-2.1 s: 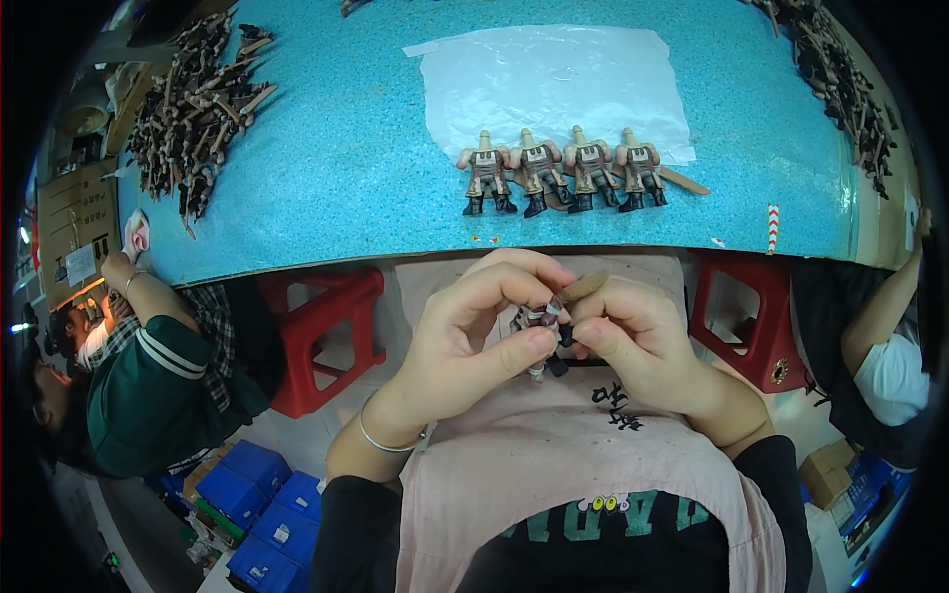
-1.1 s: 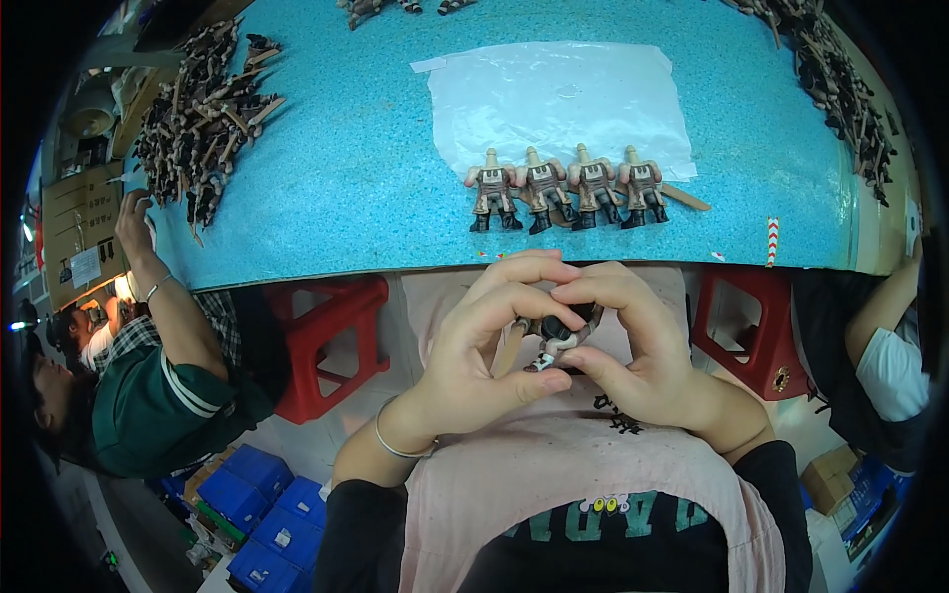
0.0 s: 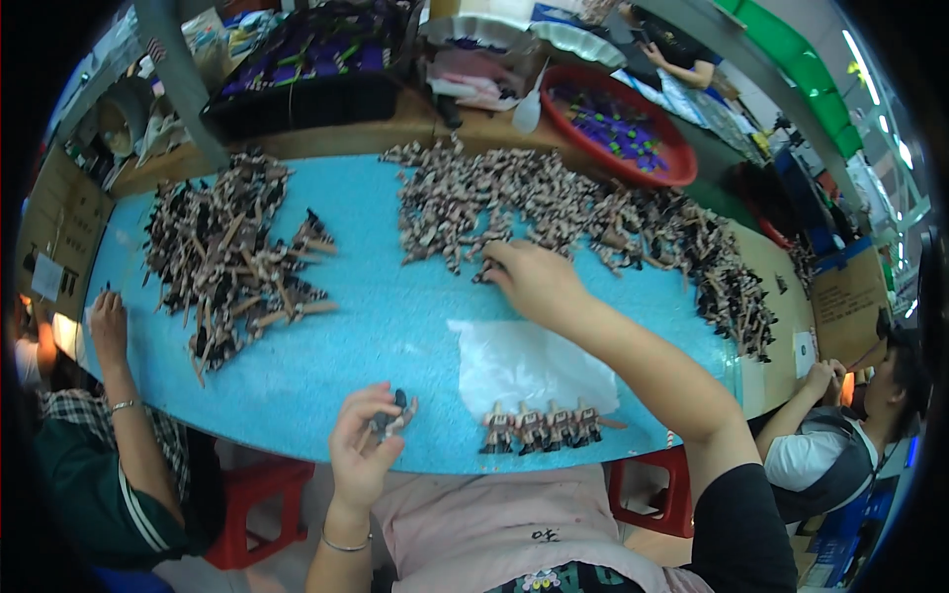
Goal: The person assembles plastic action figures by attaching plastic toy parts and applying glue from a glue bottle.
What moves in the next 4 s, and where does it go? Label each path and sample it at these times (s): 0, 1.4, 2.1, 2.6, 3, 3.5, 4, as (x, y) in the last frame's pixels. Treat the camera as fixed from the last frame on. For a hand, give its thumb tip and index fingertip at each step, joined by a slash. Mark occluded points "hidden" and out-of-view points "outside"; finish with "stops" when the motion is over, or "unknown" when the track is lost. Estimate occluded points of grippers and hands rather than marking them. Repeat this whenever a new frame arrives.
action figure with sword: (385, 421) (383, 413) (257, 354) stops
action figure with sword: (498, 428) (498, 428) (498, 428) (479, 429) (495, 487) stops
small plastic figure part: hidden (566, 347) (613, 378) (584, 417) (519, 488) (505, 500) (507, 500)
left hand: (405, 443)/(395, 413) (405, 433)/(391, 401) (335, 398)/(318, 365) (469, 457)/(485, 407) (496, 514)/(493, 454) (499, 516)/(501, 457) (499, 515)/(503, 463)
right hand: (493, 274)/(493, 258) (562, 352)/(556, 343) (618, 370)/(601, 364) (598, 418)/(580, 407) (530, 497)/(521, 477) (514, 509)/(507, 489) (513, 510)/(505, 489)

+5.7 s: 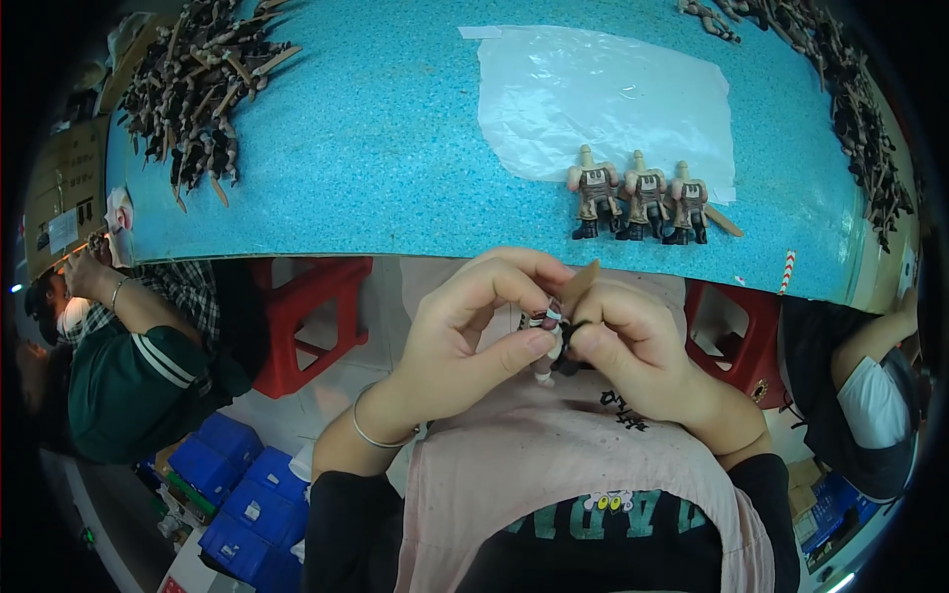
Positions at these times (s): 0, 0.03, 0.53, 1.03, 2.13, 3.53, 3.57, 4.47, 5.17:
action figure with sword: (552, 329) (548, 326) (546, 324) (549, 345) (547, 337) (571, 334) (573, 333) (557, 339) (568, 340)
small plastic figure part: (546, 350) (545, 347) (546, 346) (540, 366) (546, 362) (581, 371) (582, 371) hidden (572, 369)
left hand: (548, 351)/(545, 312) (549, 350)/(546, 305) (536, 354)/(507, 230) (536, 420)/(568, 320) (518, 411)/(562, 338) (580, 406)/(582, 370) (579, 405)/(581, 370) (564, 386)/(563, 392) (516, 426)/(544, 335)
right hand: (564, 346)/(569, 348) (559, 352)/(565, 344) (547, 382)/(573, 327) (559, 388)/(572, 349) (566, 390)/(559, 352) (580, 380)/(578, 283) (580, 382)/(573, 286) (580, 383)/(565, 319) (579, 372)/(578, 294)

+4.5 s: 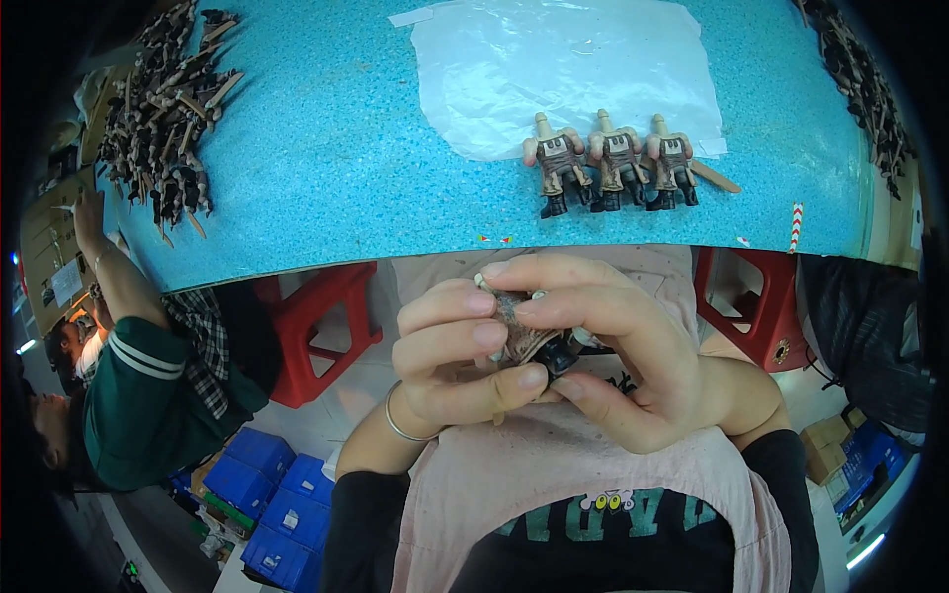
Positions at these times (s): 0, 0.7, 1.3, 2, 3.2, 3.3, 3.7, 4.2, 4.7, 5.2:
action figure with sword: (526, 334) (535, 335) (537, 325) (247, 181) (178, 200) stops
action figure with sword: (556, 163) (556, 163) (556, 163) (556, 163) (555, 167) (518, 152) (534, 268) (545, 284) (550, 277) (549, 276)
small plastic figure part: outside outside outside outside (651, 33) (669, 34) (642, 251) (568, 297) (576, 296) (573, 290)
left hand: (553, 378)/(543, 389) (495, 429)/(517, 328) (490, 413)/(525, 313) (271, 195)/(245, 166) (541, 231)/(541, 129) (515, 224)/(494, 123) (536, 318)/(518, 228) (550, 327)/(548, 243) (546, 324)/(547, 255) (536, 289)/(532, 257)
right hand: (562, 378)/(523, 315) (562, 365)/(541, 283) (558, 357)/(546, 275) (691, 76)/(666, 32) (636, 47)/(627, 27) (656, 52)/(646, 30) (673, 263)/(627, 228) (594, 317)/(565, 278) (590, 322)/(573, 282) (590, 313)/(576, 268)

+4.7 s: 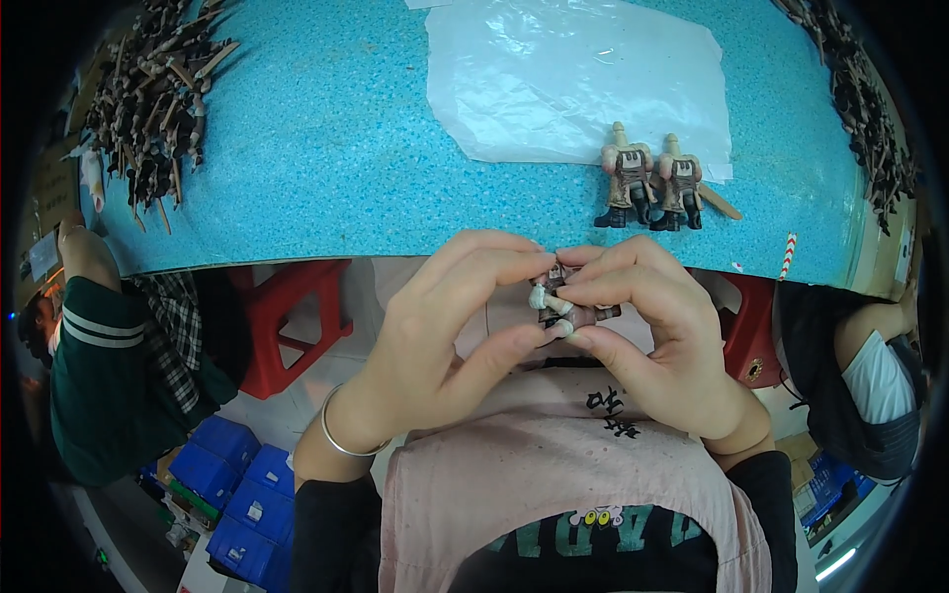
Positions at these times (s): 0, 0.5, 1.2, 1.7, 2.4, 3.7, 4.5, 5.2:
action figure with sword: (552, 292) (550, 290) (558, 302) (550, 312) (547, 324) (573, 339) (581, 375) (566, 334)
small plastic figure part: (574, 311) (571, 306) (546, 322) (552, 347) (556, 369) (539, 323) (558, 386) (566, 361)
left hand: (536, 335)/(546, 266) (527, 298)/(527, 266) (505, 337)/(487, 288) (509, 354)/(486, 309) (511, 356)/(498, 339) (517, 374)/(508, 338) (519, 370)/(513, 283) (557, 416)/(567, 307)
right hand: (580, 336)/(568, 296) (582, 327)/(573, 281) (618, 322)/(578, 335) (616, 326)/(575, 325) (584, 369)/(572, 338) (606, 342)/(593, 356) (601, 362)/(592, 363) (568, 372)/(575, 281)

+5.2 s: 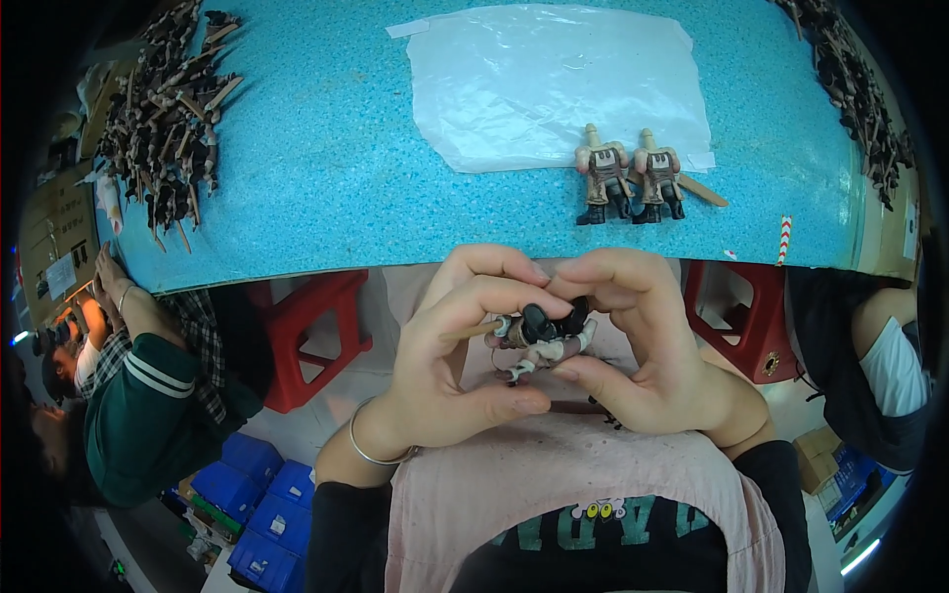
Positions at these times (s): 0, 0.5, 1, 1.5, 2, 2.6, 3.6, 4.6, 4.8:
action figure with sword: (541, 326) (541, 343) (535, 336) (436, 215) (297, 187) (204, 186) (220, 188) stops
small plastic figure part: (549, 353) (547, 370) (540, 356) (460, 225) (305, 191) hidden hidden hidden hidden
left hand: (552, 410)/(555, 306) (565, 394)/(551, 327) (556, 384)/(547, 318) (478, 267)/(435, 208) (314, 207)/(283, 171) (227, 170)/(202, 159) (401, 217)/(375, 163) (570, 241)/(591, 162) (573, 238)/(590, 155)
right hand: (561, 368)/(558, 279) (559, 371)/(533, 299) (561, 357)/(536, 286) (759, 153)/(752, 125) (733, 179)/(727, 162) (738, 164)/(729, 147) (735, 182)/(730, 172) outside (679, 10)/outside

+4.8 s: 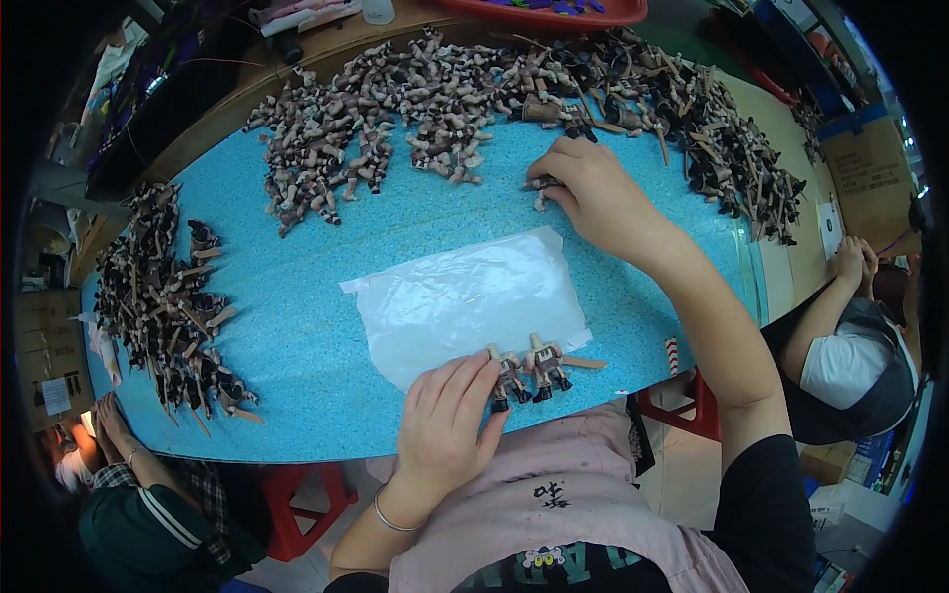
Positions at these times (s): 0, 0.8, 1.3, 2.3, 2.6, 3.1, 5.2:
action figure with sword: (506, 377) (506, 377) (502, 378) (487, 455) (488, 458) (490, 455) (499, 477)
small plastic figure part: (544, 187) (536, 283) (497, 285) (516, 460) (513, 461) (510, 462) (509, 484)
left hand: (498, 413)/(494, 362) (499, 411)/(494, 360) (490, 413)/(485, 363) (493, 477)/(482, 428) (494, 481)/(485, 435) (489, 467)/(483, 441) (518, 513)/(510, 465)
right hand: (556, 192)/(536, 175) (527, 291)/(517, 277) (495, 292)/(487, 274) (527, 470)/(506, 451) (523, 469)/(504, 450) (517, 475)/(504, 453) (516, 490)/(492, 450)

